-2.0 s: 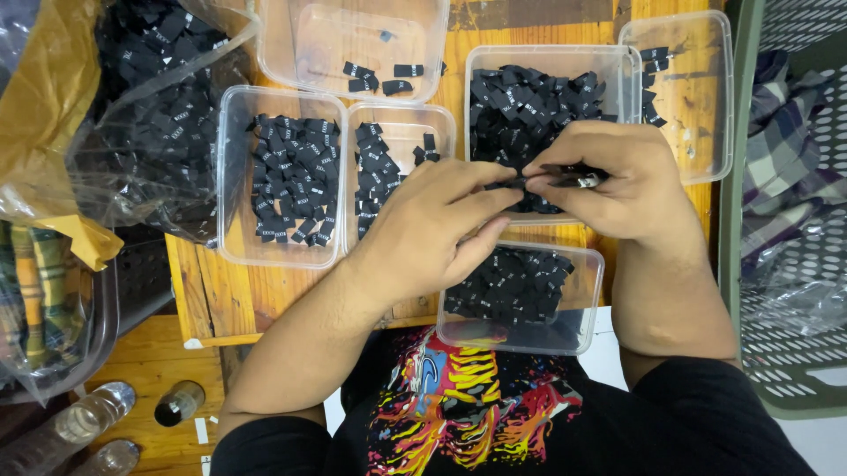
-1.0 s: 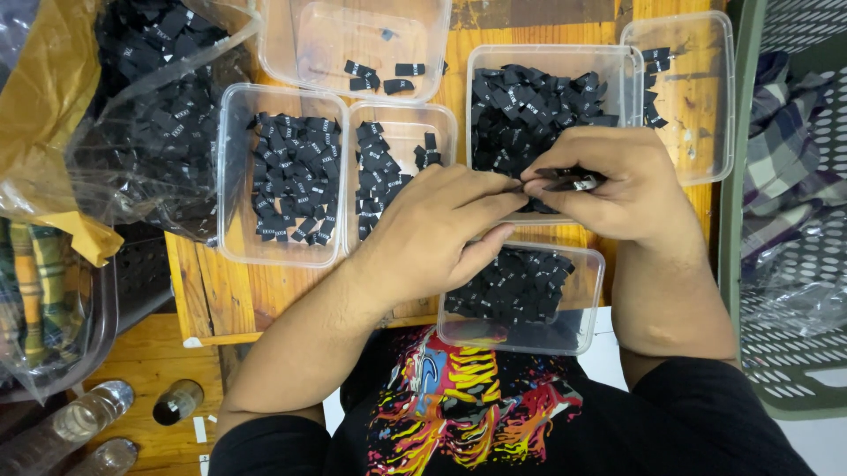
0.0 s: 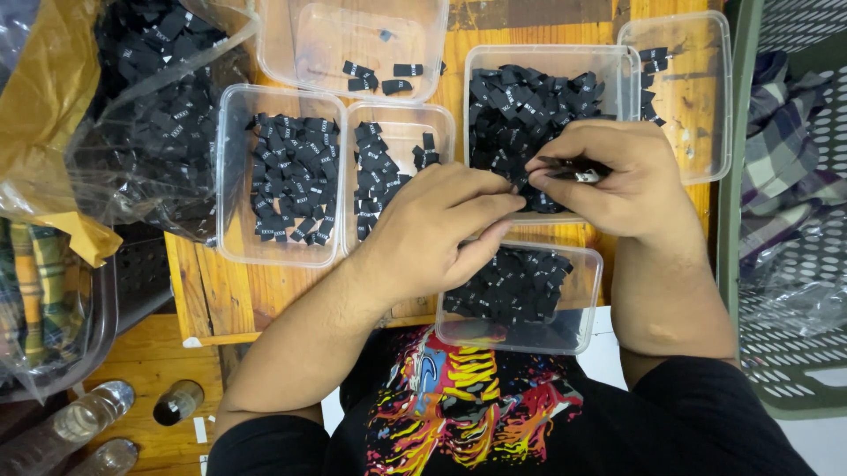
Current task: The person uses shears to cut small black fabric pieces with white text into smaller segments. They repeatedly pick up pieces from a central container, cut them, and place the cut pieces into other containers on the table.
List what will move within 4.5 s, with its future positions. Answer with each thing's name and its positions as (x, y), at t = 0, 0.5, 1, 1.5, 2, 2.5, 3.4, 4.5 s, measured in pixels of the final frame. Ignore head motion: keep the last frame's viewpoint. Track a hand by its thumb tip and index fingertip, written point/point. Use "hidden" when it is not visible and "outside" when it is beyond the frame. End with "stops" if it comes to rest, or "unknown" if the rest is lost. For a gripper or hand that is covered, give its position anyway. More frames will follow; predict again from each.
black metal thread snips: (573, 169) (568, 172) (570, 170) (572, 171) (571, 176) (578, 172) (623, 110) (535, 181)
small bunch of black fabric labels: (519, 188) (517, 190) (517, 188) (521, 181) (522, 182) (524, 184) (441, 120) (451, 139)
left hand: (508, 220)/(521, 205) (508, 225)/(521, 208) (507, 223)/(522, 202) (503, 218)/(523, 190) (508, 221)/(527, 194) (510, 223)/(525, 195) (432, 167)/(444, 137) (440, 171)/(450, 157)
right hand: (533, 172)/(537, 166) (528, 176)/(532, 167) (531, 173)/(535, 167) (533, 172)/(537, 166) (532, 179)/(532, 173) (537, 172)/(541, 169) (591, 97)/(606, 74) (550, 192)/(507, 138)

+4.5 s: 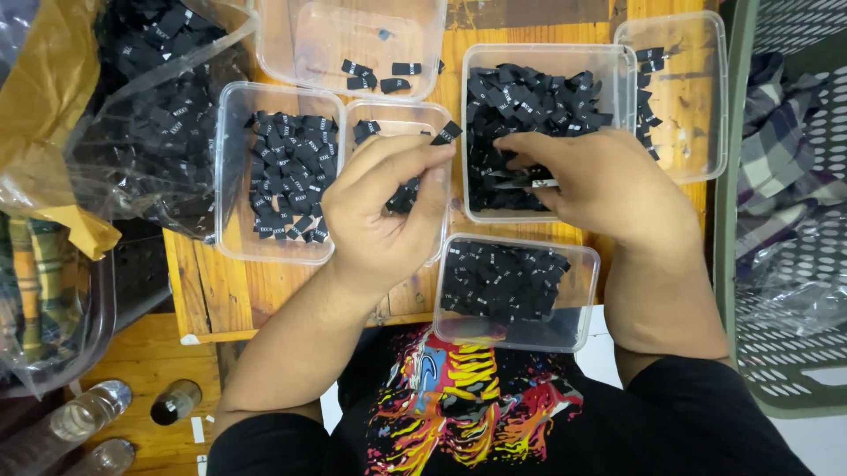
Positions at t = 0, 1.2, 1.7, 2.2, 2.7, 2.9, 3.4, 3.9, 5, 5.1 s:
black metal thread snips: (532, 178) (609, 130) (581, 176) (563, 191) (596, 155) (600, 136) (562, 162) (557, 176) (576, 177) (569, 181)
small bunch of black fabric labels: (447, 134) (456, 149) (498, 184) (500, 205) (477, 198) (478, 198) (475, 200) (478, 198) stops
left hand: (436, 166)/(446, 152) (444, 169)/(460, 164) (494, 191)/(486, 181) (508, 216)/(501, 200) (476, 195)/(485, 191) (477, 195)/(486, 191) (477, 195)/(483, 190) (481, 193)/(486, 192) (476, 188)/(480, 187) (475, 186)/(482, 185)
right hand: (547, 190)/(504, 136) (562, 132)/(565, 123) (517, 182)/(531, 161) (512, 214)/(511, 168) (538, 163)/(553, 126) (551, 129)/(568, 102) (538, 190)/(532, 142) (548, 201)/(541, 134) (553, 196)/(541, 135) (549, 205)/(540, 125)

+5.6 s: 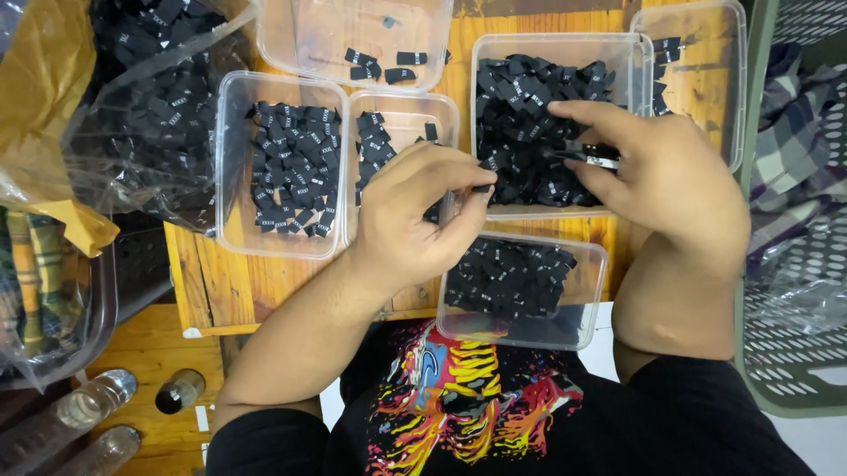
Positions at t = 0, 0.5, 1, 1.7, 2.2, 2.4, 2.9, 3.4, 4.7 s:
black metal thread snips: (586, 156) (577, 159) (578, 150) (531, 172) (573, 150) (579, 147) (622, 151) (566, 172) (535, 146)
small bunch of black fabric labels: (482, 188) (484, 186) (484, 190) (486, 190) (483, 191) (484, 190) (489, 192) (500, 193) (493, 178)
right hand: (576, 164)/(557, 109) (557, 174)/(550, 113) (547, 155)/(551, 129) (532, 181)/(496, 135) (535, 152)/(538, 137) (540, 147)/(541, 141) (557, 155)/(572, 150) (519, 179)/(526, 176) (535, 155)/(519, 94)

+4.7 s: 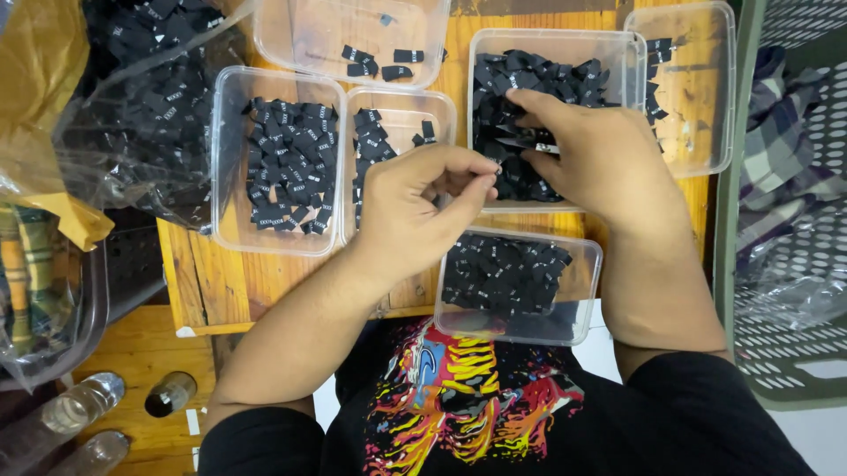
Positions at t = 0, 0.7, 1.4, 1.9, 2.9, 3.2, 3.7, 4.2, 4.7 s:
black metal thread snips: (532, 143) (534, 149) (615, 120) (568, 165) (562, 175) (562, 179) (683, 105) (654, 89) (568, 174)
small bunch of black fabric labels: (494, 172) (478, 163) (483, 166) (504, 184) (501, 187) (502, 188) (497, 157) (452, 175) (469, 181)
left hand: (485, 177)/(495, 170) (481, 174)/(479, 155) (482, 177)/(488, 143) (500, 194)/(509, 158) (518, 205)/(505, 176) (515, 204)/(512, 178) (501, 170)/(492, 166) (446, 184)/(431, 167) (464, 183)/(455, 180)
right hand: (532, 152)/(517, 92) (531, 153)/(517, 128) (563, 127)/(567, 121) (526, 181)/(530, 184) (523, 189)/(532, 195) (521, 195)/(522, 195) (629, 97)/(634, 84) (628, 87)/(633, 73) (517, 216)/(516, 147)

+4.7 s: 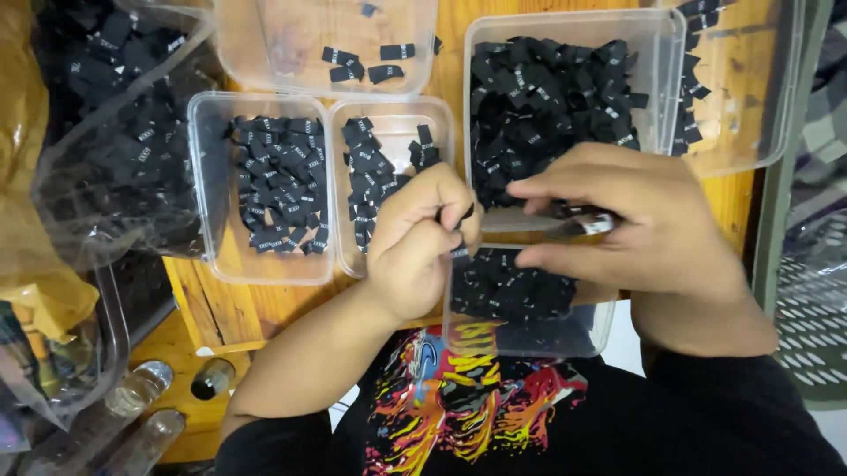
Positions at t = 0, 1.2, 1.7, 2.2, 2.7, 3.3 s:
black metal thread snips: (576, 221) (559, 246) (562, 258) (712, 73) (719, 70) (697, 102)
small bunch of black fabric labels: (461, 234) (487, 235) (471, 234) (438, 223) hidden hidden
left hand: (455, 236)/(445, 233) (475, 214)/(491, 222) (457, 200)/(490, 217) (427, 181)/(448, 210) (383, 151)/(409, 217) (389, 150)/(411, 209)
right hand: (518, 265)/(513, 191) (506, 239)/(508, 216) (497, 254)/(499, 228) (708, 73)/(706, 27) (694, 75)/(722, 22) (659, 105)/(688, 70)

